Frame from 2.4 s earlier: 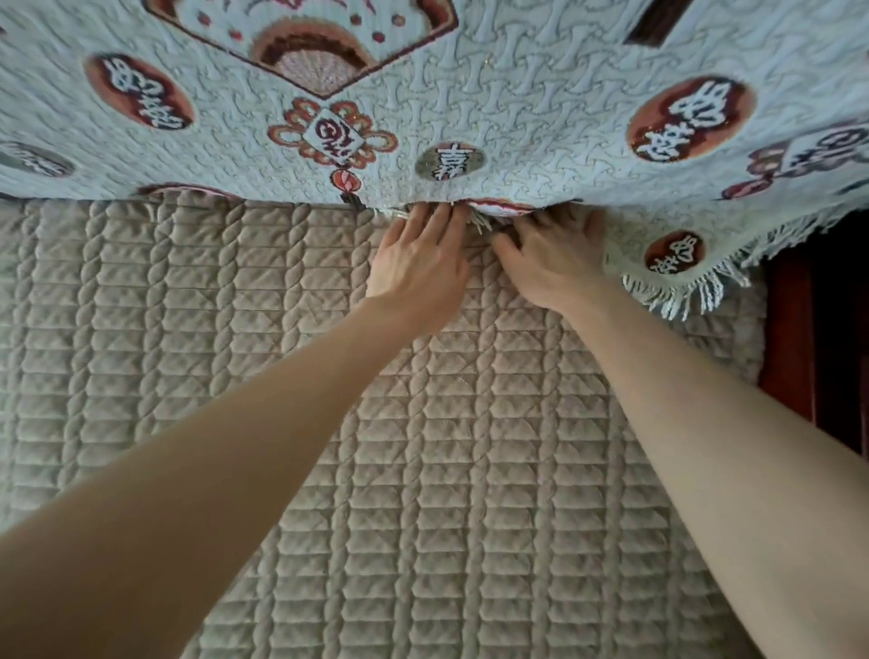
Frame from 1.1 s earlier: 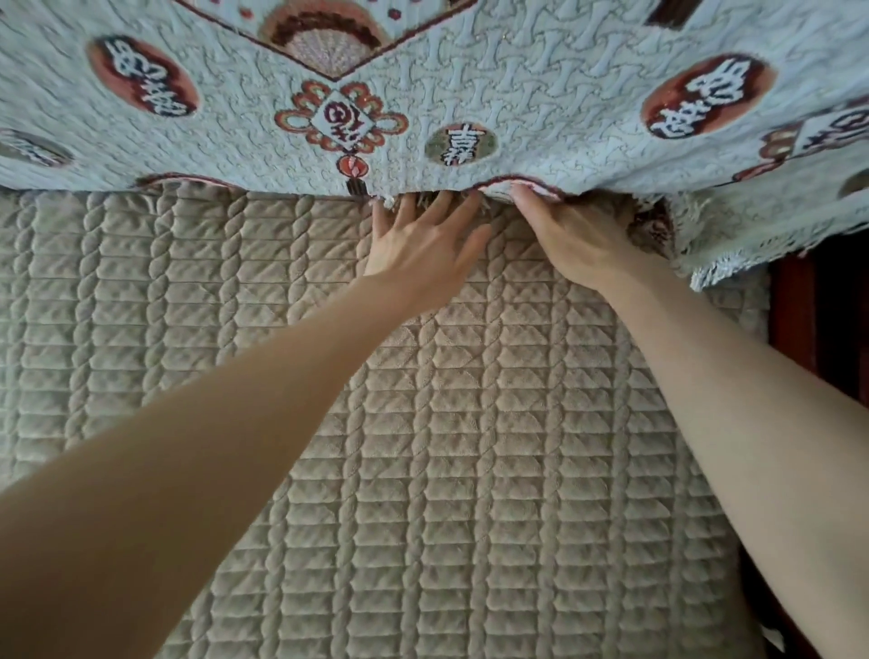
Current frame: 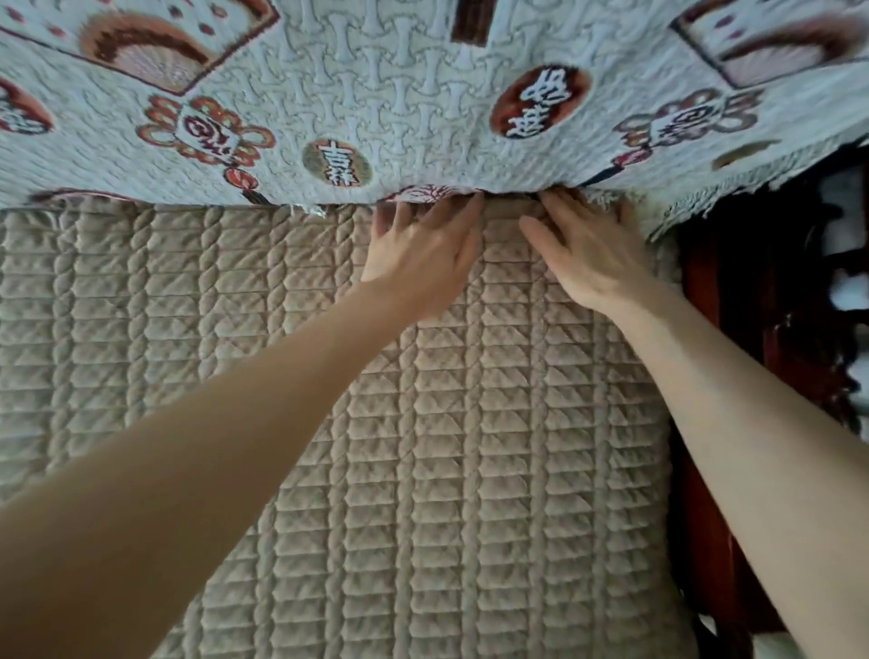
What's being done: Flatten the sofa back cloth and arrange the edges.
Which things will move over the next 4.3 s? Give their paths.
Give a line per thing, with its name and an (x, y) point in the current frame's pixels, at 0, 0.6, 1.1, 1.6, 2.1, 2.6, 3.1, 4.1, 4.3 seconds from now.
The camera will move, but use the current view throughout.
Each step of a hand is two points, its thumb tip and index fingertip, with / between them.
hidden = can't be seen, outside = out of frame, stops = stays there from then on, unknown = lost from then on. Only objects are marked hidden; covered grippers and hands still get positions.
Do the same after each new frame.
white fan-patterned fringed cloth: (407, 95) (429, 89) (430, 87) (428, 95) (397, 87) (372, 85) (387, 87) (421, 99) (418, 93)
beige quilted sofa seat cover: (373, 435) (373, 435) (373, 435) (373, 435) (373, 435) (373, 435) (354, 436) (367, 433) (366, 432)
left hand: (477, 228)/(477, 188) (508, 216)/(506, 186) (455, 255)/(446, 223) (468, 242)/(460, 212) (410, 246)/(404, 221) (353, 237)/(347, 209) (443, 242)/(439, 215) (472, 233)/(462, 215) (479, 238)/(467, 207)
right hand: (524, 217)/(542, 185) (543, 212)/(566, 190) (560, 209)/(585, 204) (561, 187)/(592, 196) (503, 223)/(547, 184) (413, 232)/(446, 190) (514, 200)/(524, 229) (511, 218)/(500, 215) (499, 232)/(502, 194)

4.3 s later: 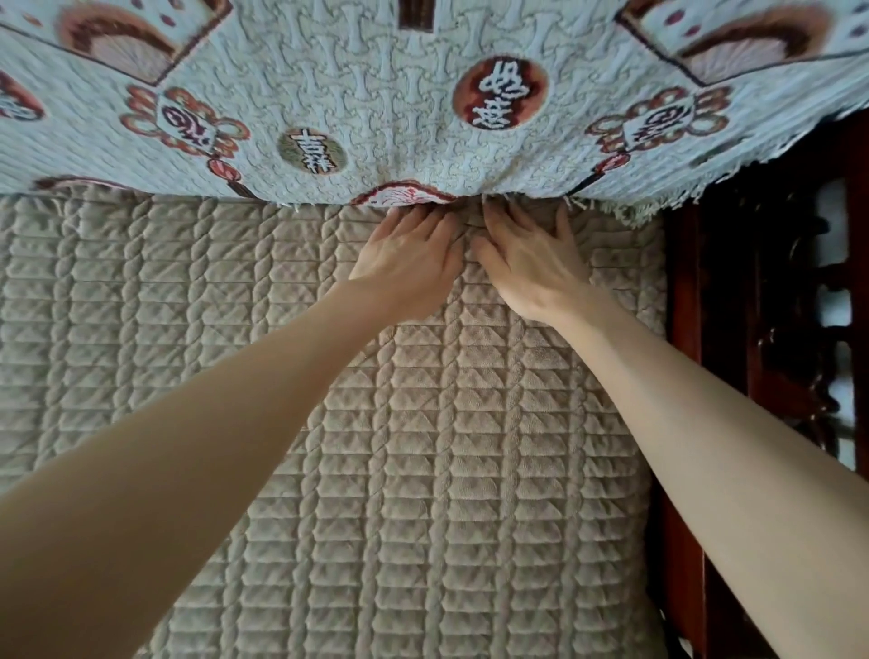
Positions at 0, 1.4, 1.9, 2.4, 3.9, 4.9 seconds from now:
white fan-patterned fringed cloth: (401, 95) (395, 103) (381, 110) (381, 113) (371, 131) (371, 131)
beige quilted sofa seat cover: (353, 428) (340, 432) (338, 428) (334, 429) (370, 432) (335, 423)
left hand: (459, 239)/(452, 208) (369, 252)/(354, 202) (345, 230)/(338, 199) (349, 226)/(341, 201) (531, 301)/(529, 238) (619, 541)/(631, 471)
right hand: (481, 234)/(488, 197) (411, 208)/(429, 199) (382, 200)/(401, 192) (390, 207)/(416, 180) (574, 248)/(614, 213) (613, 371)/(617, 350)

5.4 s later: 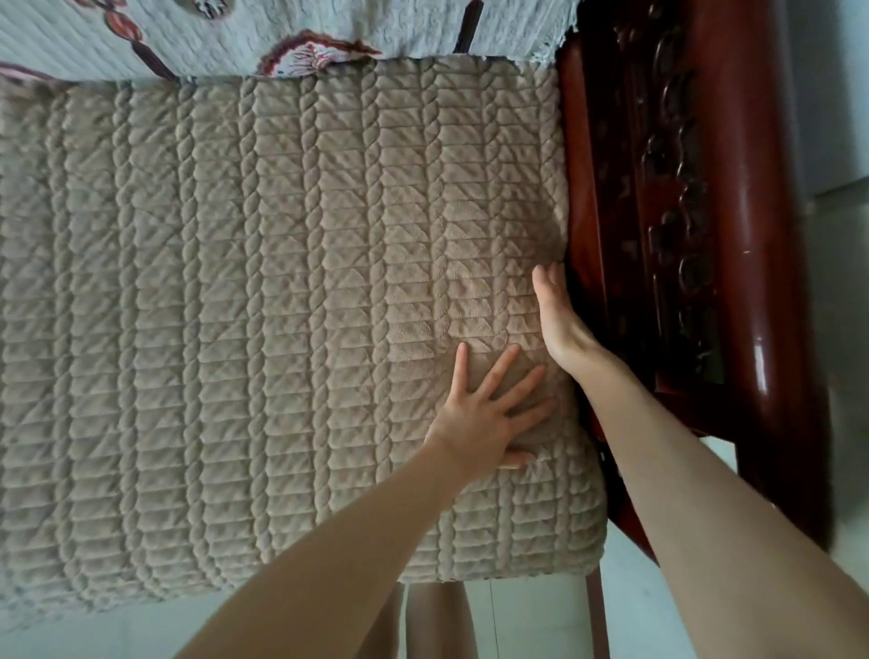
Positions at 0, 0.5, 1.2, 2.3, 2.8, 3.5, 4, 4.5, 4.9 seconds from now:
beige quilted sofa seat cover: (292, 333) (249, 345) (234, 346) outside outside outside outside outside outside
left hand: (536, 451)/(557, 394) (347, 349)/(310, 291) (349, 386)/(311, 344) outside outside outside outside outside outside
right hand: (542, 267)/(553, 256) (417, 316)/(440, 259) (416, 313)/(452, 256) outside outside outside outside outside outside

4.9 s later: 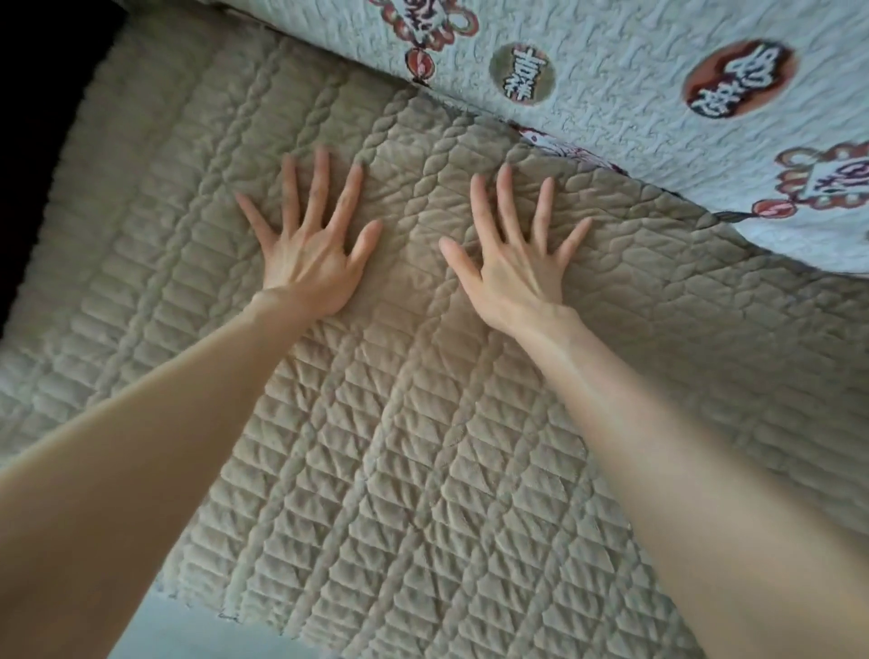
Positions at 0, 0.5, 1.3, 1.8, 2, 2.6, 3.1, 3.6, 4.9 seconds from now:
white fan-patterned fringed cloth: (645, 84) (645, 84) (645, 84) (645, 84) (645, 84) (645, 84) (645, 84) (645, 84) outside
beige quilted sofa seat cover: (421, 367) (355, 332) (302, 312) (278, 311) (284, 311) (277, 327) (297, 336) (311, 386) (475, 421)
left hand: (375, 216)/(352, 159) (323, 136)/(313, 79) (270, 80)/(257, 30) (236, 60)/outside (245, 65)/(193, 2) (162, 142)/(128, 94) (126, 260)/(86, 204) (140, 430)/(129, 358) outside
right hand: (445, 238)/(480, 172) (363, 161)/(405, 113) (298, 101)/(352, 70) (231, 103)/(287, 55) (222, 99)/(276, 62) (215, 170)/(251, 116) (178, 289)/(236, 232) (235, 476)/(305, 424) (228, 19)/(292, 6)

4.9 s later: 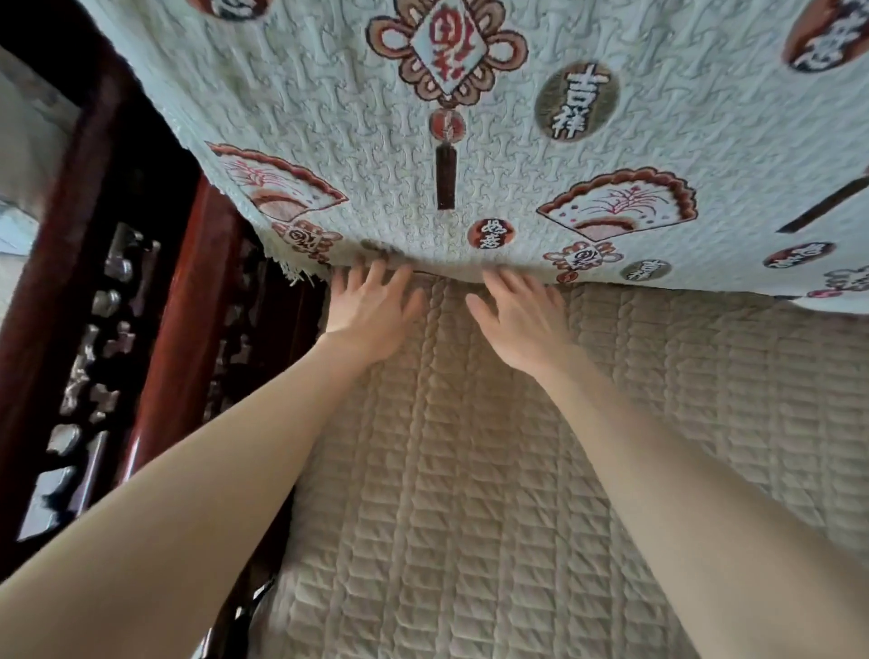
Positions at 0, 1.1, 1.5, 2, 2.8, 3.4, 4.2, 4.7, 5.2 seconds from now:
white fan-patterned fringed cloth: (502, 143) (497, 186) (571, 165) (697, 65) outside (849, 216) (839, 205) (830, 223) outside
left hand: (418, 285)/(404, 259) (469, 308)/(465, 274) (539, 312)/(527, 274) (604, 212)/(639, 112) (868, 386)/outside (862, 345)/(818, 323) (851, 327)/(820, 294) outside/(833, 308) outside
right hand: (472, 291)/(485, 262) (533, 301)/(552, 271) (595, 310)/(615, 276) (862, 228)/outside outside outside/(860, 307) outside outside outside

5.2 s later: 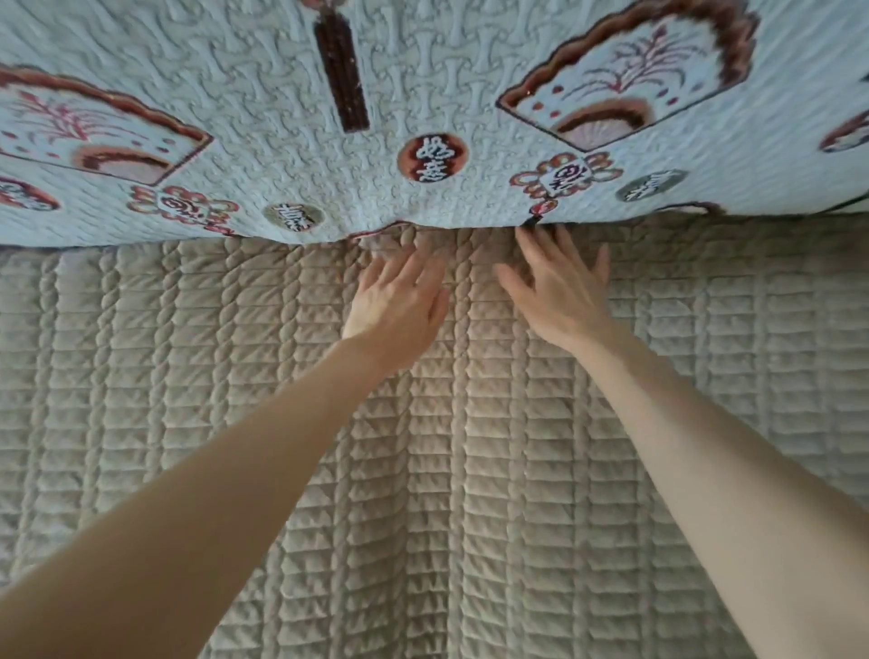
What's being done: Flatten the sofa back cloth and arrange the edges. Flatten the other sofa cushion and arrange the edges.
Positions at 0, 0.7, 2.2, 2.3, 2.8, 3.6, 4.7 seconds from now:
white fan-patterned fringed cloth: (428, 116) (522, 99) outside outside outside outside hidden
left hand: (444, 288)/(436, 259) (556, 261)/(544, 219) unknown
right hand: (499, 256)/(518, 213) (625, 234)/(629, 207) unknown

